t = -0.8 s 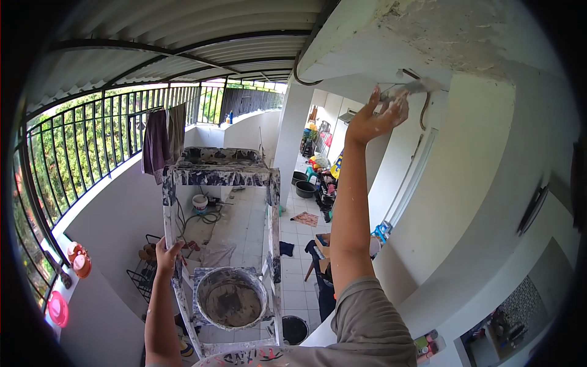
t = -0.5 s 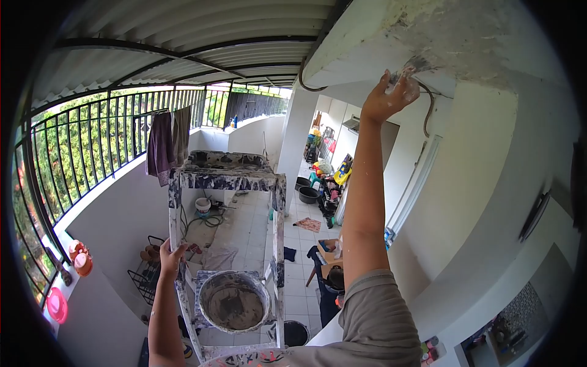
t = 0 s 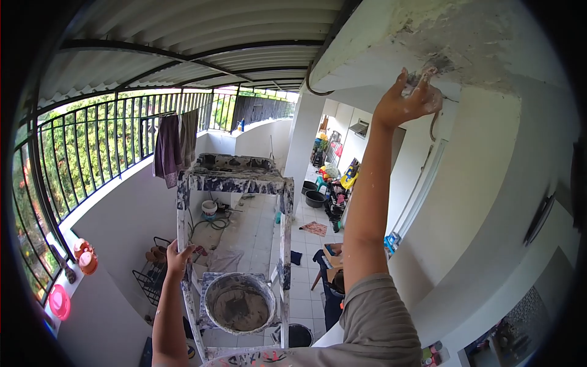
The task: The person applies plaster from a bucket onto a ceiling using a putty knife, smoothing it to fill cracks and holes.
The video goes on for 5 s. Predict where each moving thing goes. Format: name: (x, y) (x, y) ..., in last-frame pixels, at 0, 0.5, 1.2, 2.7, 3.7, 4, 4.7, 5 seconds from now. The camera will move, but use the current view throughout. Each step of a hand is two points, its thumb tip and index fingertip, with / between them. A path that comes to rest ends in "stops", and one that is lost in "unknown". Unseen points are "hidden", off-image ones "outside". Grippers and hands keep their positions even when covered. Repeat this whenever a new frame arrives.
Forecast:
plaster-covered putty knife: (428, 72) (419, 80) (419, 55) (421, 80) (437, 96) (425, 113) (453, 109) (436, 89)
right hand: (403, 73)/(430, 74) (398, 81)/(418, 77) (390, 58)/(413, 58) (414, 89)/(421, 90) (429, 96)/(432, 93) (413, 123)/(413, 117) (438, 114)/(441, 115) (427, 92)/(429, 88)

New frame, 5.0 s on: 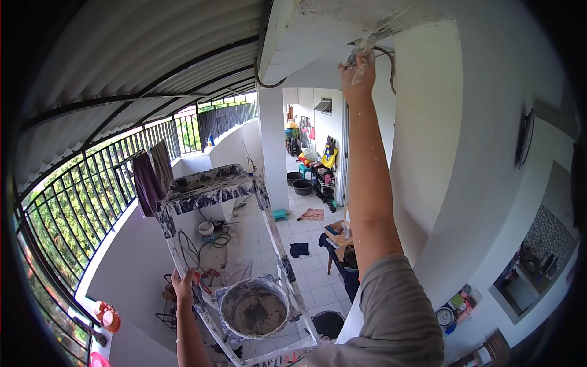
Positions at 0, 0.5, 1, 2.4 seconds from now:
plaster-covered putty knife: (368, 42) (383, 36) (386, 46) (323, 280)
right hand: (359, 48)/(361, 45) (372, 48)/(377, 47) (372, 63)/(378, 59) (325, 288)/(319, 282)

